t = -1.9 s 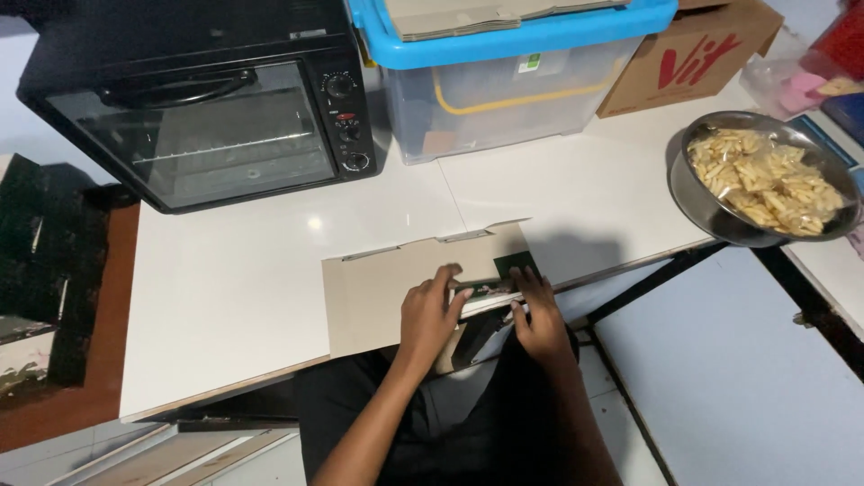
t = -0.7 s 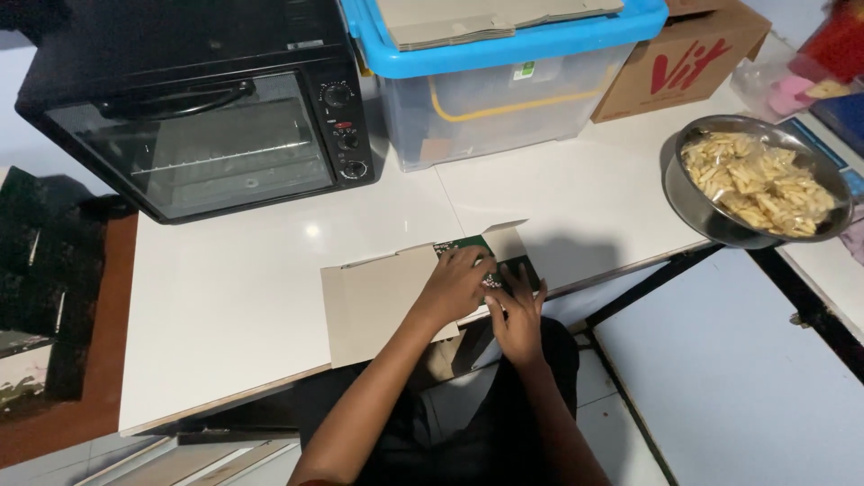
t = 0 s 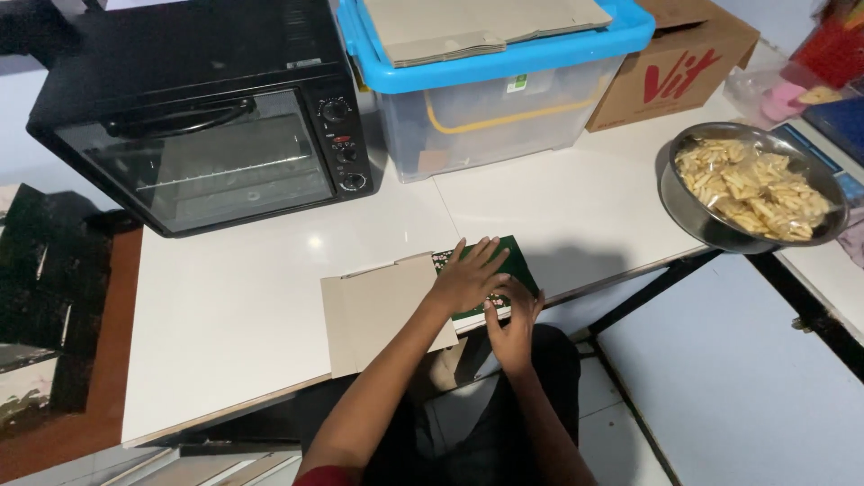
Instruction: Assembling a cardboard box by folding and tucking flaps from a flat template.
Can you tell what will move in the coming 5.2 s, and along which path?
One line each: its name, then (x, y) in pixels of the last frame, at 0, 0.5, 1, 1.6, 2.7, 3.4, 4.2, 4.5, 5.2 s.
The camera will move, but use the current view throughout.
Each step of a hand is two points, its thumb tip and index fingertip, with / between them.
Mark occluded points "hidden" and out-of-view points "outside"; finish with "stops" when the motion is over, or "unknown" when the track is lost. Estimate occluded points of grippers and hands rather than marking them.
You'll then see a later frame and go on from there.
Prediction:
left hand: (510, 275)/(510, 254) (485, 306)/(486, 278) (434, 349)/(445, 324) (467, 330)/(467, 298) (425, 368)/(435, 318) (414, 327)/(411, 314) (410, 331)/(417, 311) (434, 341)/(425, 298) (422, 303)/(417, 275)
right hand: (486, 302)/(493, 293) (490, 303)/(491, 277) (490, 305)/(484, 280) (490, 304)/(481, 281) (471, 297)/(466, 265) (472, 296)/(464, 266) (471, 294)/(465, 267) (470, 293)/(466, 268) (455, 296)/(450, 261)

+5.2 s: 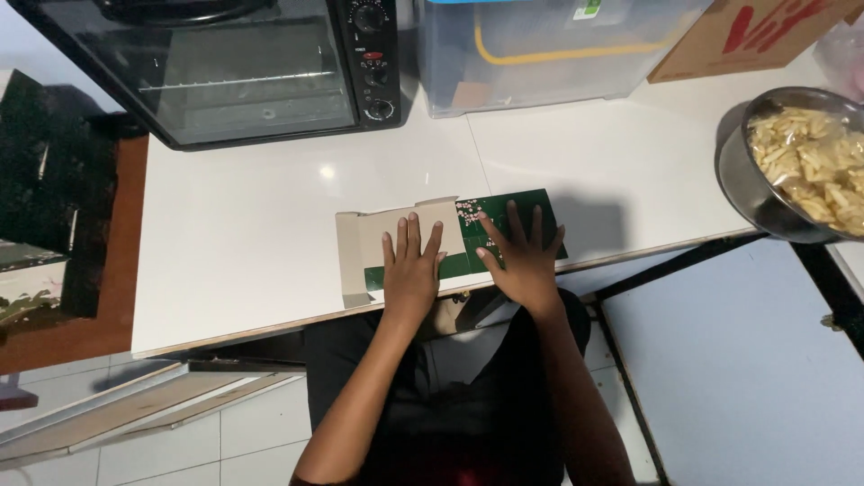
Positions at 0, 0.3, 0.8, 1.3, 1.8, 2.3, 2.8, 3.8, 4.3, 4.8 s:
green floral cardboard box template: (451, 248) (449, 251) (448, 246) (449, 247) (448, 246) (440, 236) (432, 255) (400, 260) (390, 255) (384, 255)
left hand: (443, 256)/(441, 226) (429, 337)/(433, 301) (408, 283)/(397, 248) (432, 277)/(435, 248) (438, 261)/(421, 230) (421, 241)/(412, 215) (382, 222)/(336, 192) (413, 365)/(399, 334) (385, 327)/(395, 293) (408, 352)/(375, 294)
right hand: (479, 252)/(478, 215) (476, 256)/(480, 218) (478, 253)/(479, 220) (478, 255)/(479, 220) (477, 254)/(479, 221) (456, 295)/(469, 252) (554, 274)/(563, 248) (442, 361)/(440, 338) (442, 344)/(438, 324) (421, 323)/(406, 282)

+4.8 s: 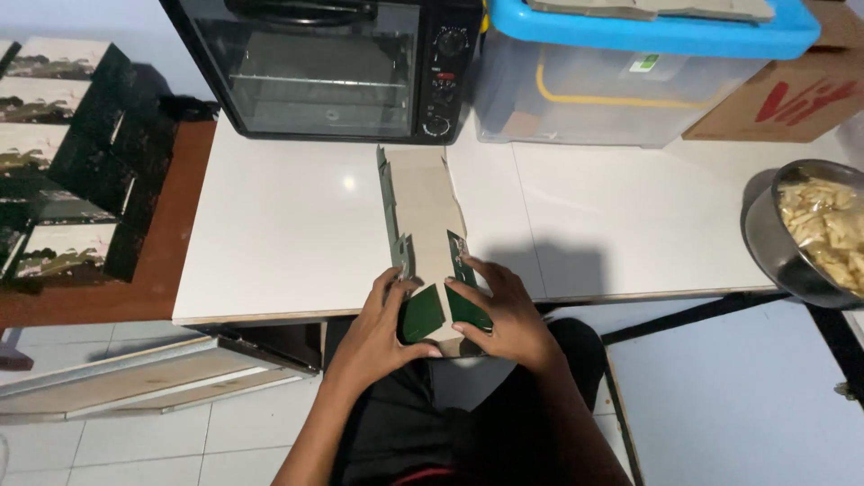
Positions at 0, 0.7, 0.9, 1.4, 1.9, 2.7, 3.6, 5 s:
green floral cardboard box template: (431, 251) (442, 235) (445, 231) (446, 234) (452, 247) (484, 257) (481, 255) (480, 234)
left hand: (445, 345)/(419, 286) (425, 281)/(421, 269) (411, 278)/(411, 253) (399, 267)/(401, 267) (409, 305)/(406, 261) (442, 304)/(432, 291) (403, 286)/(415, 252) (479, 301)/(479, 298)
right hand: (453, 323)/(445, 281) (484, 262)/(505, 286) (484, 249)/(503, 249) (415, 301)/(399, 256) (423, 327)/(416, 295) (447, 316)/(451, 286) (497, 329)/(494, 303) (489, 314)/(480, 316)

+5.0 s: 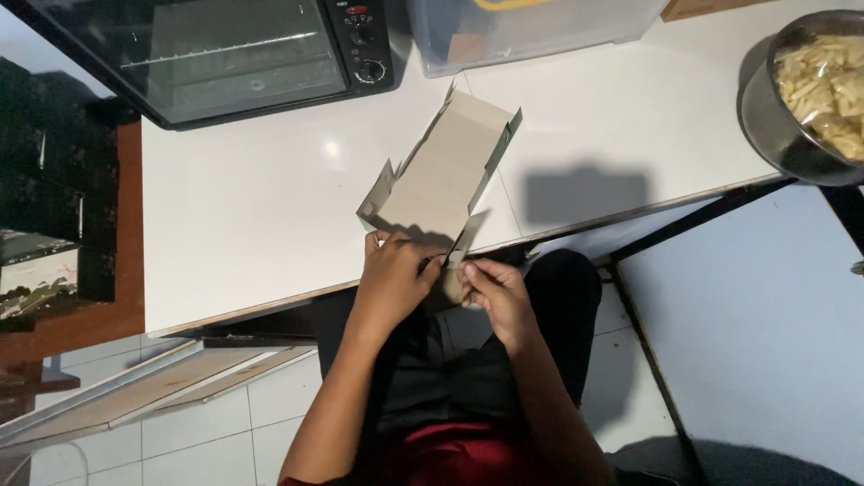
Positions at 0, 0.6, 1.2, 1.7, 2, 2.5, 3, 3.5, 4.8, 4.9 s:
green floral cardboard box template: (437, 188) (438, 188) (442, 187) (439, 189) (435, 208) (441, 223) (436, 191) (439, 190) (446, 197) (445, 197)
left hand: (442, 262)/(444, 258) (443, 262)/(448, 256) (446, 263)/(457, 261) (428, 243)/(442, 233) (411, 230)/(389, 194) (414, 232)/(379, 184) (405, 190)/(403, 185) (415, 219)/(405, 186) (392, 227)/(398, 174) (391, 225)/(401, 176)
right hand: (466, 269)/(459, 271) (465, 263)/(459, 263) (457, 261)/(453, 263) (464, 256)/(478, 220) (479, 233)/(505, 200) (485, 239)/(498, 186) (453, 221)/(474, 172) (469, 217)/(484, 175) (480, 217)/(494, 176) (485, 218)/(498, 178)

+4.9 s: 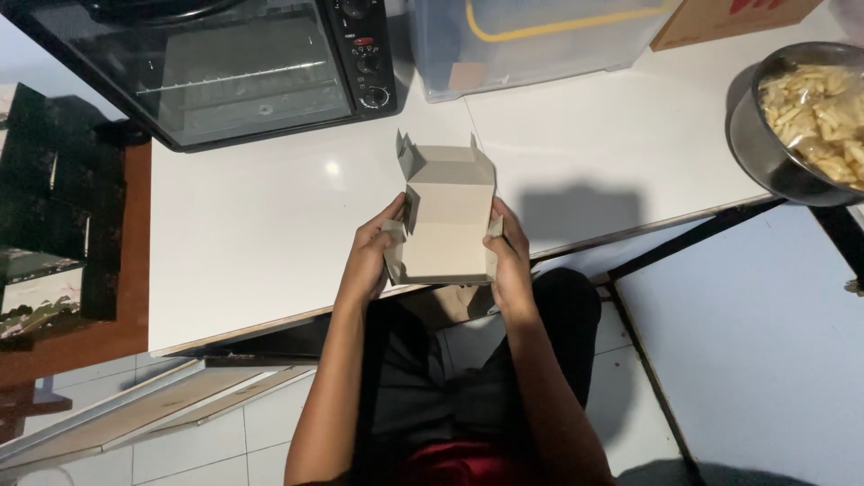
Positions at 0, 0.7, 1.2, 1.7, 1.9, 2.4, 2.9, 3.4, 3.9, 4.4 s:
left hand: (392, 243)/(403, 195) (404, 229)/(402, 217) (490, 238)/(491, 235) (481, 248)/(486, 237) (482, 250)/(487, 236) (476, 244)/(485, 235) stops
right hand: (485, 236)/(497, 197) (473, 251)/(487, 211) (481, 246)/(488, 217) (503, 239)/(508, 221) (503, 239)/(510, 221) (506, 237)/(516, 226) (501, 237)/(511, 232) stops

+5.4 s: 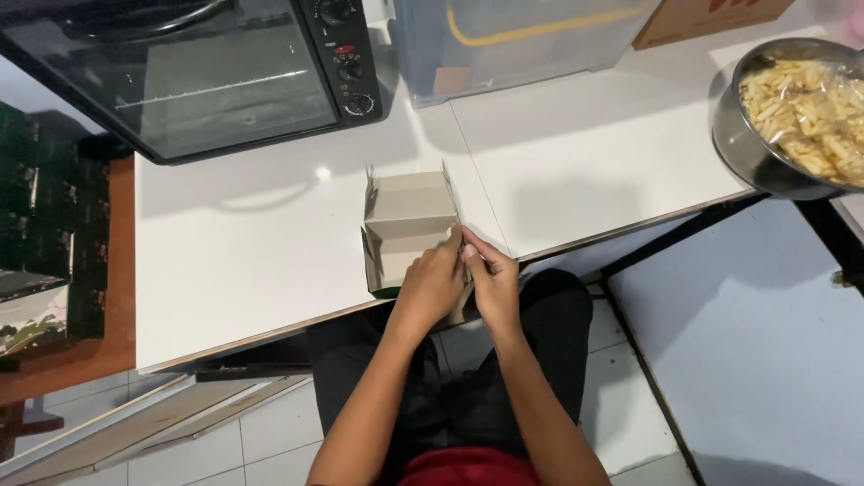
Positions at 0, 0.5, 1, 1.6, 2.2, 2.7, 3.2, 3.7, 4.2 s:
green floral cardboard box template: (413, 231) (413, 227) (425, 237) (423, 236) (443, 243) (456, 243) (461, 244) (456, 247) (455, 251)
left hand: (462, 258)/(461, 231) (448, 257)/(461, 241) (323, 258)/(327, 241) (411, 280)/(381, 262) (393, 263)/(400, 268) (402, 260)/(406, 267) (409, 258)/(408, 267) (413, 264)/(412, 272) (403, 260)/(413, 269)
right hand: (466, 245)/(465, 224) (457, 260)/(459, 210) (479, 245)/(482, 206) (394, 261)/(392, 263) (414, 262)/(404, 256) (422, 260)/(415, 250) (423, 262)/(418, 252) (417, 266)/(419, 256) (424, 260)/(419, 254)

